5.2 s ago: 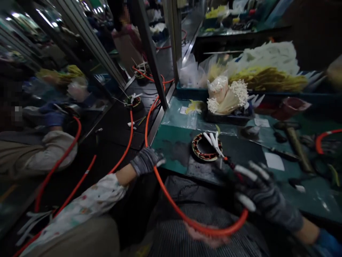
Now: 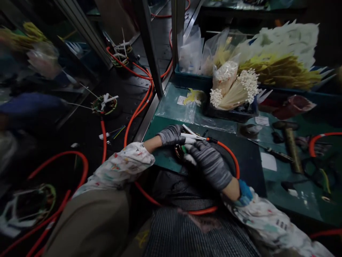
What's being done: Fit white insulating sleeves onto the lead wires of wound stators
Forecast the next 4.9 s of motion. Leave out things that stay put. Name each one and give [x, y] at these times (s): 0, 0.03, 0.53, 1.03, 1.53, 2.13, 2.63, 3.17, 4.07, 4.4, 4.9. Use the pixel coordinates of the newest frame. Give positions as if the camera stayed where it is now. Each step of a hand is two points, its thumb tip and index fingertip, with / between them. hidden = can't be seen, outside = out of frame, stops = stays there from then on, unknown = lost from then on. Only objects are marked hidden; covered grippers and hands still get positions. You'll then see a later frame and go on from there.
wound stator with white sleeves and orange cable: [184, 145] [184, 146] [187, 155] [187, 154] [195, 158] [197, 158] [208, 157] [211, 157] [194, 144] stops
left hand: [194, 143]/[192, 136] [194, 143]/[192, 136] [190, 158]/[181, 140] [179, 164]/[180, 139] [188, 167]/[189, 137] [188, 169]/[193, 142] [204, 168]/[209, 141] [205, 167]/[213, 141] [191, 152]/[195, 151] [195, 161]/[199, 153] [196, 163]/[197, 151]
right hand: [184, 153]/[181, 147] [182, 155]/[179, 149] [181, 167]/[176, 162] [182, 167]/[178, 164] [195, 169]/[192, 163] [196, 169]/[194, 160] [211, 166]/[208, 157] [207, 165]/[207, 151] [199, 145]/[195, 145] [228, 129]/[226, 121] [231, 107]/[231, 105]

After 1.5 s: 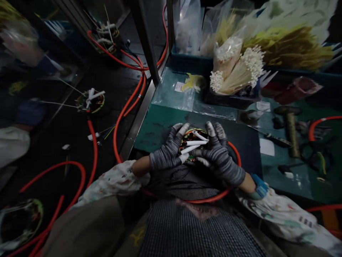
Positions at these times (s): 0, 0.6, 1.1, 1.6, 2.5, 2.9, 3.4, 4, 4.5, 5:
wound stator with white sleeves and orange cable: [193, 145] [195, 145] [207, 144] [210, 144] [193, 131] [192, 132] stops
white cable tie: hidden hidden hidden hidden hidden hidden hidden [204, 151] [195, 133] [198, 141]
left hand: [186, 154]/[188, 123] [186, 156]/[192, 128] [203, 154]/[208, 127] [204, 154]/[212, 127] [190, 140]/[194, 138] [193, 149]/[198, 140] [194, 150]/[196, 138] [195, 149]/[192, 140] [197, 146]/[196, 143] [195, 147]/[193, 144]
right hand: [194, 156]/[191, 150] [195, 156]/[193, 148] [209, 153]/[207, 144] [206, 152]/[206, 138] [198, 132]/[194, 132] [229, 114]/[227, 106] [234, 89]/[233, 87] [228, 162]/[224, 158] [193, 135]/[190, 132] [198, 136]/[196, 133]

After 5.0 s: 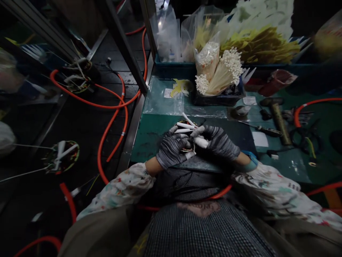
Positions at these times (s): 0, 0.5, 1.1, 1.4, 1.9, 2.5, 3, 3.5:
green curved circuit board: [191, 145] [191, 146] [192, 145] [187, 146] [194, 140] stops
white cable tie: [194, 145] [194, 144] [193, 135] [188, 131] [180, 125] stops
white cable tie: hidden hidden hidden hidden hidden hidden [204, 147] [195, 161]
left hand: [193, 151]/[190, 148] [194, 151]/[191, 146] [195, 153]/[192, 147] [181, 153]/[183, 146] [189, 155]/[186, 145] [192, 157]/[187, 145] [190, 156]/[186, 144] [190, 154]/[187, 146]
right hand: [193, 140]/[192, 138] [193, 152]/[193, 149] [194, 121]/[191, 118] [189, 133]/[189, 127] [198, 117]/[194, 117] [204, 85]/[204, 83] [223, 136]/[222, 133] [216, 171]/[200, 180]

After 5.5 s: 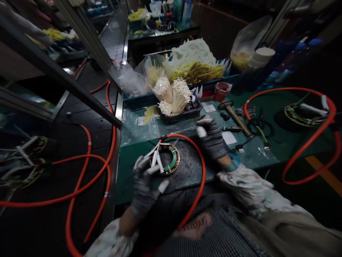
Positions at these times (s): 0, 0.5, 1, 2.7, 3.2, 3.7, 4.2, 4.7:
wound stator with white sleeves and orange cable: [166, 159] [166, 159] [165, 154] [183, 163] [188, 156] [190, 156] [183, 155] [179, 157]
white cable tie: [158, 146] [158, 146] [157, 141] [189, 188] [197, 179] [197, 177] [196, 172] [193, 173]
white cable tie: [169, 169] [170, 170] [166, 165] hidden hidden hidden [178, 189] [174, 190]
small glue bottle: [204, 121] [205, 116] hidden [199, 168] [205, 159] [206, 158] [210, 115] [206, 119]
left hand: [163, 176]/[158, 168] [165, 152]/[165, 143] [166, 148]/[166, 141] [192, 153]/[193, 145] [197, 144]/[193, 143] [196, 142]/[194, 142] [191, 153]/[192, 141] [185, 160]/[186, 143]
right hand: [197, 127]/[196, 125] [202, 118]/[204, 116] unknown

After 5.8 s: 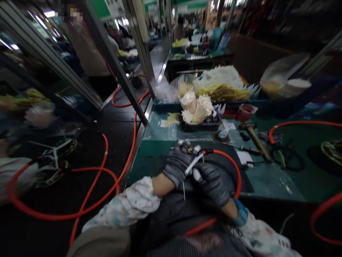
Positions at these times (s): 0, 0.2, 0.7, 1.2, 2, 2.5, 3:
wound stator with white sleeves and orange cable: [190, 163] [192, 163] [193, 160] [192, 163] [198, 162] [198, 161] [200, 159]
white cable tie: hidden hidden [198, 180] [196, 182] [201, 179] [204, 174] [206, 175]
white cable tie: [184, 190] [184, 192] [184, 194] [181, 195] [185, 194] [184, 192] [192, 190]
left hand: [193, 166]/[198, 150] [191, 173]/[198, 148] [196, 167]/[200, 151] [192, 177]/[199, 153] [198, 171]/[201, 147] [199, 171]/[203, 148] [200, 169]/[206, 153]
right hand: [194, 171]/[189, 170] [208, 175]/[204, 174] [221, 169]/[216, 166] [197, 164]/[200, 146] [201, 166]/[201, 150] [202, 164]/[202, 150] [212, 162]/[211, 152]

